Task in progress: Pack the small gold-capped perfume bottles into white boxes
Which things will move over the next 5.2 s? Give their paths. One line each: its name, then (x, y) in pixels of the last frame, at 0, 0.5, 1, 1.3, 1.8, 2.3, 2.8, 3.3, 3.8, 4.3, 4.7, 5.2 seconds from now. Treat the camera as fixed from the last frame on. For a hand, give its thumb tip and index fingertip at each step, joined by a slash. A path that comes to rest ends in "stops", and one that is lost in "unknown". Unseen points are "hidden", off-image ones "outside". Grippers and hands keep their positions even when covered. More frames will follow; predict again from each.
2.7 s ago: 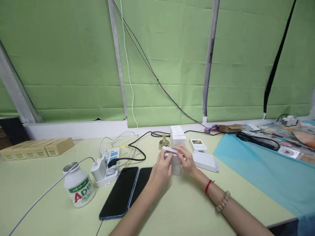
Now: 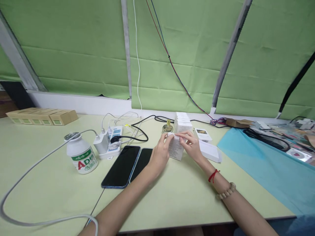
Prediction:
white printed perfume box: (176, 147) (176, 147) (177, 147) (179, 149) (179, 144) (182, 136) (186, 135) (187, 134) (187, 133) (189, 131) (187, 131) (183, 136)
left hand: (165, 147)/(174, 137) (165, 147)/(174, 137) (169, 148)/(174, 136) (174, 145)/(173, 135) (170, 148)/(169, 135) (170, 148)/(170, 136) (171, 148)/(172, 137) (180, 154)/(183, 146) (180, 154)/(184, 146) (180, 155)/(183, 148) (180, 156)/(184, 150) (177, 155)/(181, 147)
right hand: (181, 138)/(176, 135) (181, 138)/(175, 136) (178, 139)/(173, 137) (178, 142)/(174, 137) (174, 146)/(177, 134) (184, 137)/(180, 130) (192, 135)/(188, 127) (183, 139)/(188, 126) (179, 137)/(176, 131) (180, 137)/(178, 131) (180, 135)/(181, 125) (175, 125)/(187, 119)

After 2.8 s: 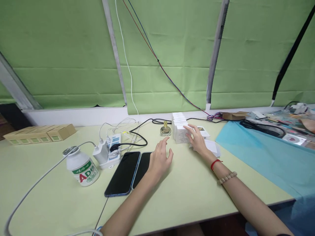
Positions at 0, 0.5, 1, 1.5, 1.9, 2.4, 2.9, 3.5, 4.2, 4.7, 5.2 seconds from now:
white cardboard insert: (212, 147) (212, 147) (212, 147) (212, 147) (212, 147) (212, 147) (212, 147) (212, 147) (212, 147) (200, 154) (184, 162)
left hand: (169, 149)/(168, 138) (178, 154)/(180, 146) (178, 154)/(180, 146) (178, 155)/(180, 148) (178, 156)/(181, 150) (175, 156)/(178, 147) (175, 155)/(178, 149) (176, 155)/(179, 151) (177, 155)/(180, 152) (174, 153)/(177, 152) (188, 172)/(179, 150)
right hand: (188, 134)/(184, 126) (180, 139)/(183, 125) (176, 137)/(173, 132) (178, 137)/(175, 132) (177, 135)/(176, 126) (172, 126)/(183, 119) (177, 125)/(184, 122) (175, 129)/(184, 118) (197, 116)/(194, 116) (197, 147)/(202, 143) (179, 150)/(179, 150)

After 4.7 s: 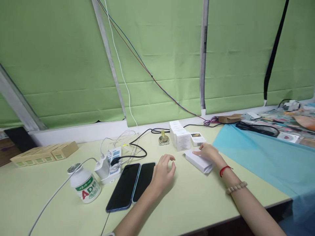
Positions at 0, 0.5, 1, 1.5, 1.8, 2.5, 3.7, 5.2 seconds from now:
white cardboard insert: (199, 161) (183, 171) (172, 156) (168, 153) (169, 153) (169, 157) (175, 155) (174, 154)
left hand: (172, 163)/(175, 161) (187, 180)/(178, 158) (178, 168)/(166, 145) (176, 158)/(154, 144) (176, 161)/(155, 142) (174, 155)/(158, 145) (179, 160)/(169, 148) (173, 156)/(166, 147)
right hand: (196, 154)/(200, 150) (178, 159)/(179, 159) (177, 150)/(178, 144) (177, 154)/(173, 145) (175, 161)/(169, 150) (174, 162)/(167, 152) (173, 154)/(167, 149) (175, 152)/(170, 144)

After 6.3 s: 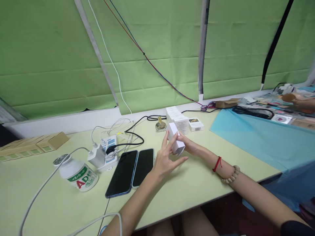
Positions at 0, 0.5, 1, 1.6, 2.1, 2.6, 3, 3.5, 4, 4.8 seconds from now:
white cardboard insert: (176, 138) (176, 138) (178, 140) (180, 136) (203, 120) (197, 128) (199, 125) (199, 128) (200, 127) (195, 121)
white printed perfume box: (195, 125) (195, 125) (195, 125) (195, 125) (195, 125) (195, 125) (195, 125) (192, 132) (194, 137) (175, 147)
left hand: (185, 155)/(176, 133) (181, 149)/(177, 133) (181, 151)/(181, 136) (180, 152)/(181, 137) (174, 152)/(180, 146) (175, 155)/(181, 151) (174, 153)/(180, 150) (174, 154)/(179, 150) (176, 153)/(180, 148) (175, 155)/(171, 141)
right hand: (173, 137)/(169, 128) (174, 133)/(167, 135) unknown

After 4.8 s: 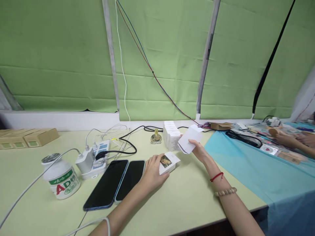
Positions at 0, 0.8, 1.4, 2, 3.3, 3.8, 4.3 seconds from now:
white cardboard insert: (190, 139) (188, 144) (187, 149) (182, 148) hidden hidden hidden
white printed perfume box: (168, 163) (163, 162) (165, 154) (171, 154) (165, 161) stops
left hand: (166, 172)/(165, 155) (163, 156)/(160, 151) (165, 163)/(166, 155) (172, 171)/(171, 164) (157, 155)/(155, 145) (158, 155)/(161, 152) (161, 157)/(162, 155)

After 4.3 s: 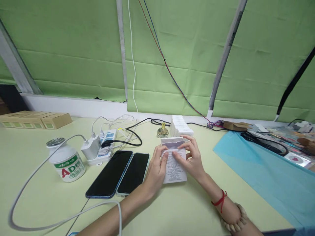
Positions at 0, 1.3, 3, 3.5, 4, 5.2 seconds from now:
white printed perfume box: (174, 163) (188, 201) (169, 159) (175, 171) (177, 165) (175, 162)
gold-capped glass perfume bottle: (162, 131) (162, 131) hidden (198, 139) (186, 147) (183, 146)
left hand: (166, 153)/(168, 151) (175, 201)/(178, 186) (162, 147)/(161, 147) (172, 153)/(167, 157) (172, 159)/(172, 156) (171, 157)/(172, 147)
right hand: (175, 153)/(179, 149) (168, 155)/(163, 149) (171, 150)/(171, 143) (204, 134)/(211, 129) (182, 154)/(193, 150) (173, 147)/(178, 140)

